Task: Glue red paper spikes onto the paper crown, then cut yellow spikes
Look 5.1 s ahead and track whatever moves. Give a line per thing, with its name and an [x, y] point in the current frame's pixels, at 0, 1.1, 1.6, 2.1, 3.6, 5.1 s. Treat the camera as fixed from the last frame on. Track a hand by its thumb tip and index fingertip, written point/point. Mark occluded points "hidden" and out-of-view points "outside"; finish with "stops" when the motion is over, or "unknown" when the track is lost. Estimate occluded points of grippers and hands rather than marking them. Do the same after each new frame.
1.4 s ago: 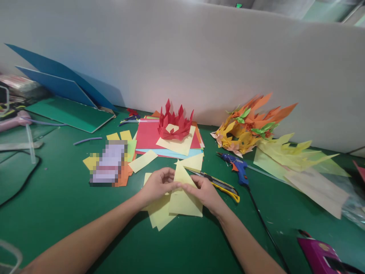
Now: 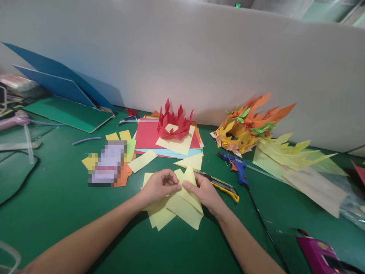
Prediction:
pale yellow paper sheet: [186, 199] [186, 209] [184, 212] [176, 192] [174, 196] [172, 196]
left hand: [182, 188]/[175, 184] [179, 197]/[185, 191] [178, 199]/[188, 194] [167, 181]/[173, 177] [166, 191]/[171, 183] [171, 189]/[175, 174]
right hand: [181, 182]/[179, 178] [188, 174]/[190, 181] [191, 173]/[189, 178] [184, 182]/[176, 171] [177, 190]/[169, 181] [175, 192]/[175, 177]

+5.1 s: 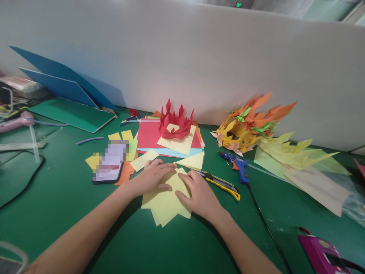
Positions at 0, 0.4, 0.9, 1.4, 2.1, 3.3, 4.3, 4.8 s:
pale yellow paper sheet: [173, 194] [175, 194] [176, 194] [177, 194] [180, 186] [177, 184] [176, 191] [173, 188]
left hand: [173, 188]/[177, 173] [172, 189]/[176, 174] [175, 175]/[174, 179] [175, 175]/[180, 175] [174, 168]/[174, 171] [167, 163]/[170, 161] [168, 174]/[175, 180] [173, 179]/[175, 185]
right hand: [177, 190]/[177, 176] [188, 186]/[199, 202] [185, 193]/[198, 201] [184, 195]/[196, 199] [188, 179]/[189, 185] [192, 177]/[189, 183] [190, 184]/[183, 187] [182, 191]/[181, 196]

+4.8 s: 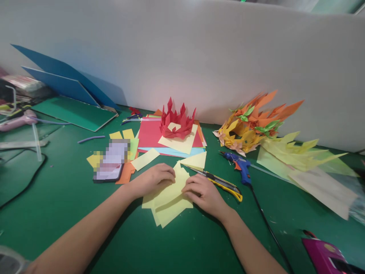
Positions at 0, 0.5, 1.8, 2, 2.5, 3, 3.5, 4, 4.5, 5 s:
pale yellow paper sheet: [174, 187] [175, 182] [177, 180] [176, 181] [177, 181] [178, 180] [178, 181] [180, 176] [180, 175] [181, 181]
left hand: [173, 179]/[176, 185] [171, 176]/[173, 176] [167, 184]/[176, 185] [166, 184]/[175, 185] [165, 183]/[176, 186] [166, 184]/[176, 187] [166, 184]/[176, 186] [168, 182]/[173, 188] [166, 182]/[172, 188] [169, 189]/[176, 186]
right hand: [183, 191]/[181, 196] [182, 184]/[189, 191] [180, 181]/[188, 188] [180, 181]/[188, 188] [179, 181]/[187, 187] [184, 190]/[181, 193] [180, 194]/[177, 195] [167, 198]/[165, 198] [165, 197]/[162, 198] [202, 188]/[197, 189]

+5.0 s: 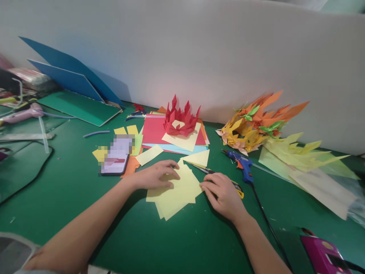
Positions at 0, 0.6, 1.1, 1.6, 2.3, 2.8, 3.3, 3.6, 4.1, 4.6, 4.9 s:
yellow and black utility knife: [223, 180] [216, 176] [213, 179] [213, 181] [212, 181] [211, 182] [208, 184] [204, 185] [203, 186] [197, 188] [193, 189]
left hand: [171, 184]/[179, 181] [171, 186]/[179, 186] [171, 185]/[175, 189] [172, 187]/[177, 184] [174, 175]/[181, 178] stops
right hand: [204, 184]/[199, 185] [210, 175]/[206, 169] [210, 177]/[203, 172] [202, 180]/[193, 177] [203, 181]/[194, 180] [201, 183]/[191, 180] [200, 185]/[192, 182] [196, 184]/[187, 181] [194, 187]/[186, 184] [187, 189]/[180, 186] [182, 191]/[175, 187]

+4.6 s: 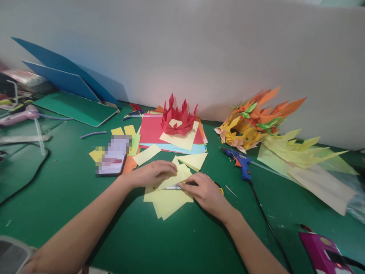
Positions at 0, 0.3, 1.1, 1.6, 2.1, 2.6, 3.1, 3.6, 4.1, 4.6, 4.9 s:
pale yellow paper sheet: [179, 175] [178, 175] [179, 176] [179, 176] [176, 171] [178, 166] [192, 157] [205, 153] stops
yellow and black utility knife: [194, 187] [190, 189] [209, 176] [215, 178] [219, 180] stops
pale yellow paper strip: hidden hidden hidden hidden hidden [173, 177] [175, 172] [151, 152] [147, 155] stops
left hand: [171, 175]/[178, 179] [171, 174]/[178, 180] [171, 174]/[178, 178] [175, 188]/[177, 171] [172, 166]/[171, 170] [171, 162]/[165, 163] [170, 169]/[171, 155] [145, 155]/[154, 153] [179, 189]/[181, 166] stops
right hand: [185, 189]/[178, 186] [180, 190]/[173, 187] [206, 176]/[196, 170] [200, 176]/[193, 169] [186, 184]/[182, 167] [197, 173]/[196, 179] [206, 168]/[203, 165] [202, 170]/[202, 164] [183, 183]/[185, 171] [183, 183]/[182, 177] [181, 188]/[181, 192]

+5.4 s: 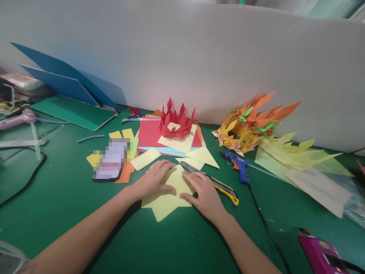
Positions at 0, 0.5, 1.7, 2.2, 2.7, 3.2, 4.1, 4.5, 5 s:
pale yellow paper sheet: [176, 189] [181, 180] [187, 192] [182, 191] [177, 190] [178, 196] [180, 194] [181, 194] [181, 199]
left hand: [176, 191]/[177, 169] [169, 171]/[170, 162] [176, 175]/[172, 171] [176, 169]/[166, 179] [178, 171]/[178, 176] [180, 180]/[177, 172] [178, 181]/[176, 173] [179, 181]/[177, 172] [179, 186]/[179, 175]
right hand: [181, 191]/[180, 173] [194, 181]/[195, 166] [194, 180]/[193, 176] [193, 180]/[189, 173] [178, 197]/[171, 182] [176, 184]/[180, 188] [176, 183]/[181, 183] [176, 183]/[178, 182] [178, 180]/[178, 182]

